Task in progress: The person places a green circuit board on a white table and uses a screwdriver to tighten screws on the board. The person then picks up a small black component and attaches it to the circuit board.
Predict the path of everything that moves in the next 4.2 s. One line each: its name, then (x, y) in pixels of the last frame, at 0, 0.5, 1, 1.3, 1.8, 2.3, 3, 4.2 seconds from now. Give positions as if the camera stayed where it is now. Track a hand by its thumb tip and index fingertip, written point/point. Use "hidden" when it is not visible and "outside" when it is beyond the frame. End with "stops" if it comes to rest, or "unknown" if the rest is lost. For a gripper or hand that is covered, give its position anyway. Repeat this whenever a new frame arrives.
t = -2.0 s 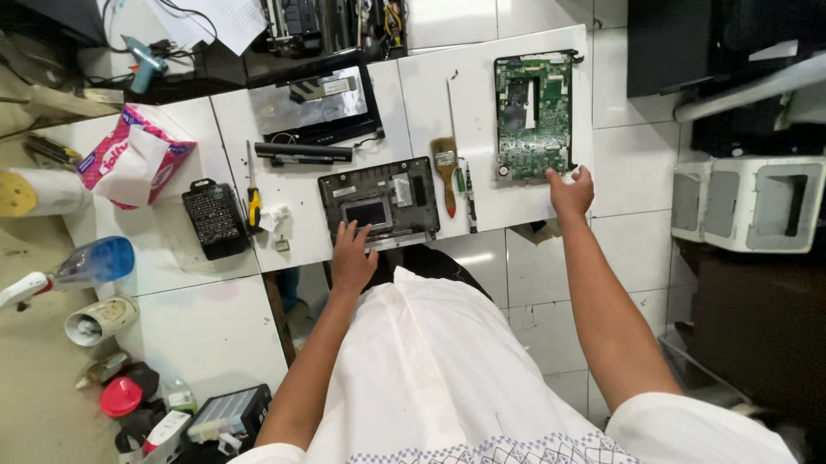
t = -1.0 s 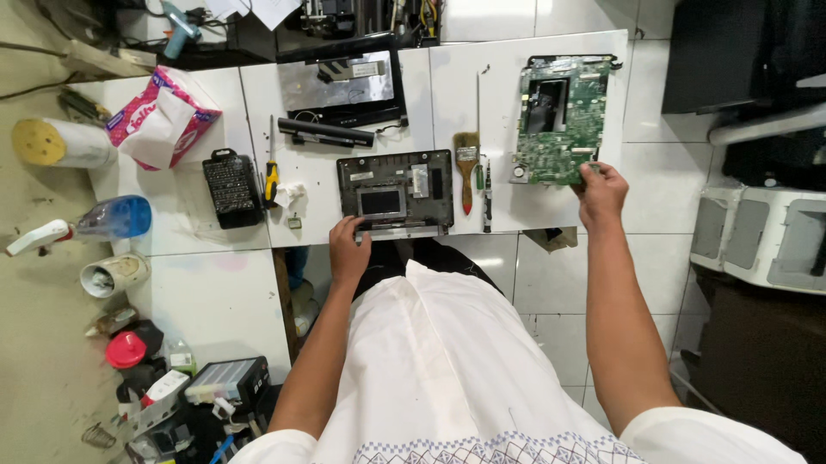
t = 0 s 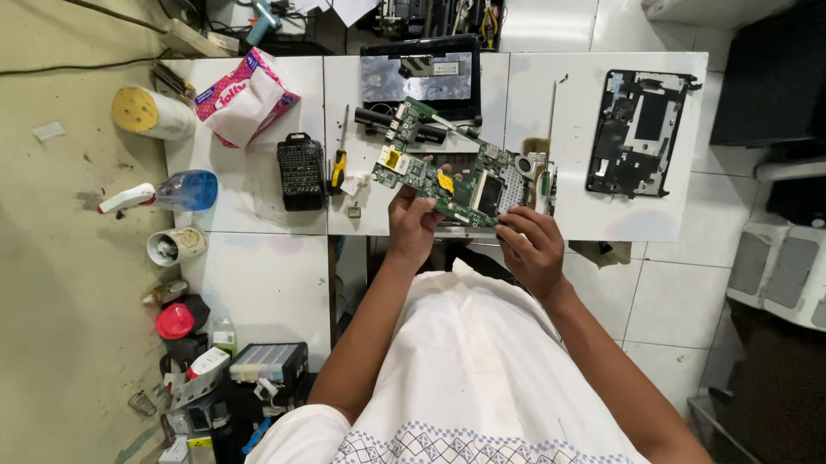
green circuit board: (452, 170) (458, 176) (487, 139) (458, 149) (461, 185) (447, 219) (548, 168) (471, 176)
left hand: (432, 199)/(427, 178) (423, 207)/(424, 185) (499, 205)/(486, 143) (501, 185)/(476, 140) (477, 228)/(495, 188) (393, 229)/(386, 222) (443, 211)/(446, 233) (423, 160)/(422, 146)
right hand: (500, 226)/(492, 227) (489, 243)/(497, 234) (571, 197)/(570, 173) (560, 188)/(557, 171) (517, 202)/(516, 198) (505, 227)/(504, 227) (620, 183)/(615, 183) (473, 105)/(477, 85)

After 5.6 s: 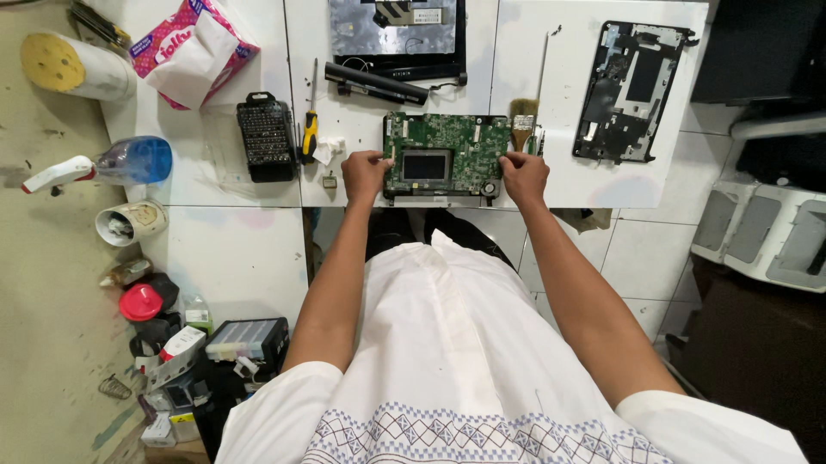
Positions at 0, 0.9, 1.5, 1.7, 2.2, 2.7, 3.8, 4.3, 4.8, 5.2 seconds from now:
left hand: (391, 163)/(382, 154) (389, 164)/(384, 160) (385, 162)/(373, 152) (403, 169)/(411, 141) (425, 185)/(419, 147) (434, 197)/(438, 155) (448, 184)/(468, 150) (443, 187)/(467, 153) (446, 183)/(469, 151) (453, 175)/(458, 127)
right hand: (503, 158)/(506, 150) (499, 157)/(504, 150) (499, 158)/(505, 154) (496, 150)/(496, 125) (475, 177)/(467, 135) (467, 188)/(445, 150) (473, 185)/(470, 152) (490, 171)/(488, 136) (496, 149)/(488, 128) (492, 164)/(504, 149)

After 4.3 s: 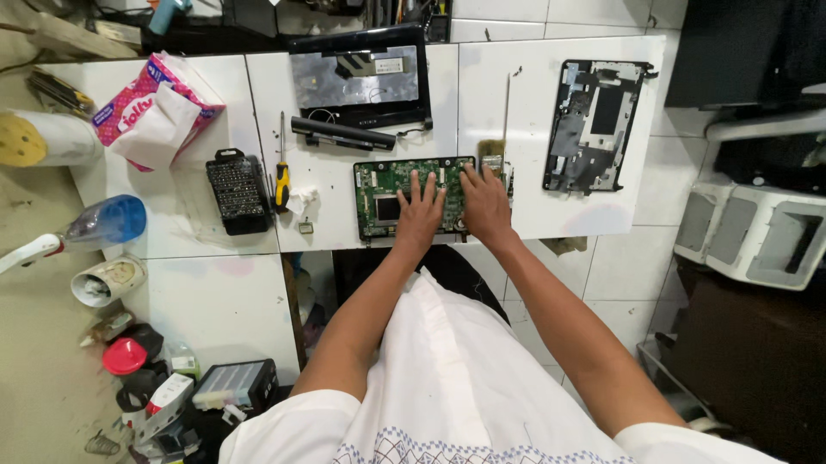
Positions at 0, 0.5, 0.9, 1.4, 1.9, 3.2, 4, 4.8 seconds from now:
green circuit board: (414, 193) (417, 193) (417, 197) (422, 192) (424, 191) (500, 237) (481, 245) (443, 183)
left hand: (421, 223)/(442, 189) (424, 219)/(444, 188) (430, 212)/(431, 167) (411, 193)/(402, 197) (404, 174)/(403, 189) (486, 260)/(484, 251) (468, 158)/(465, 154) (466, 146)/(460, 146)
right hand: (466, 206)/(462, 172) (470, 186)/(461, 165) (467, 201)/(478, 185) (465, 246)/(472, 237) (469, 230)/(479, 223) (553, 231)/(540, 245) (539, 231)/(535, 248) (482, 161)/(491, 155)

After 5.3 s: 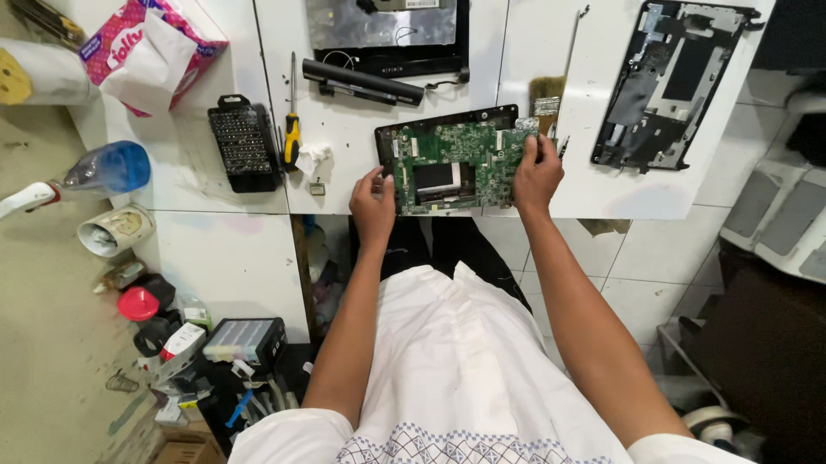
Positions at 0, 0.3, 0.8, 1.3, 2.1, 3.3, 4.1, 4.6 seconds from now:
black laptop bottom case: (449, 160) (452, 159) (453, 158) (456, 159) (463, 173) (471, 171) (461, 162) (456, 156)
left hand: (389, 178)/(382, 169) (391, 177)/(385, 172) (396, 180)/(382, 171) (398, 182)/(382, 172) (408, 205)/(399, 196) (411, 203)/(399, 194) (398, 184)/(385, 177) (397, 175)/(382, 168)
right hand: (531, 137)/(534, 133) (524, 130)/(527, 125) (511, 134)/(526, 117) (507, 146)/(522, 132) (415, 144)/(414, 136) (399, 145)/(400, 144) (519, 178)/(527, 166) (494, 184)/(522, 162)

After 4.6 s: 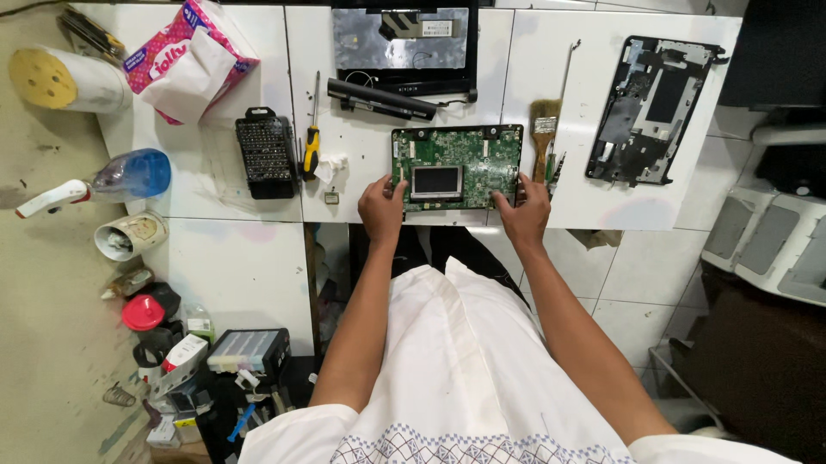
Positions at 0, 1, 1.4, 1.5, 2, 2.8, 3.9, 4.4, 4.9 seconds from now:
left hand: (405, 183)/(390, 176) (405, 186)/(390, 178) (405, 184)/(390, 175) (405, 183)/(390, 174) (401, 181)/(390, 179) (403, 133)/(402, 129) stops
right hand: (497, 191)/(522, 171) (497, 209)/(518, 179) (499, 205)/(517, 176) (501, 200)/(514, 177) (505, 184)/(522, 185) (503, 187)/(509, 184) (507, 135)/(506, 131) (513, 131)/(513, 136) (512, 130)/(515, 144)

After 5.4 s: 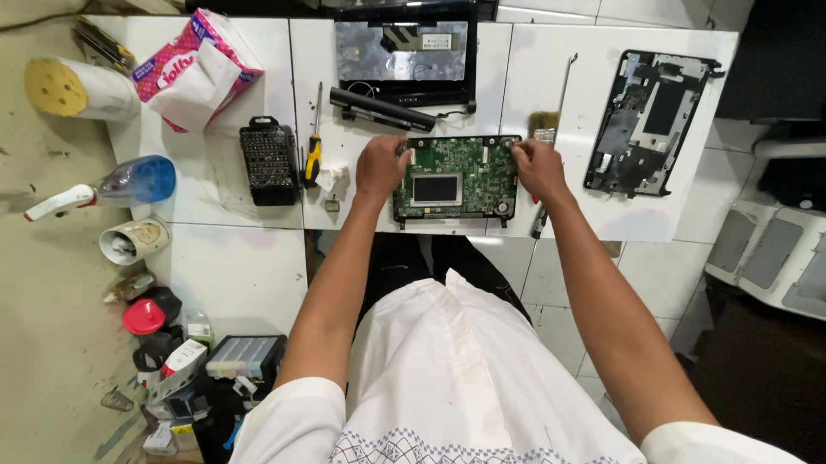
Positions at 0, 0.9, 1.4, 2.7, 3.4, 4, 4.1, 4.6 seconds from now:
left hand: (407, 151)/(404, 144) (422, 232)/(422, 193) (398, 210)/(388, 198) (401, 204)/(392, 200) stops
right hand: (511, 150)/(511, 153) (520, 224)/(506, 196) (519, 226)/(505, 196) (505, 228)/(501, 194) (502, 228)/(502, 195) (488, 221)/(503, 194) (492, 224)/(503, 195) (498, 222)/(503, 193)

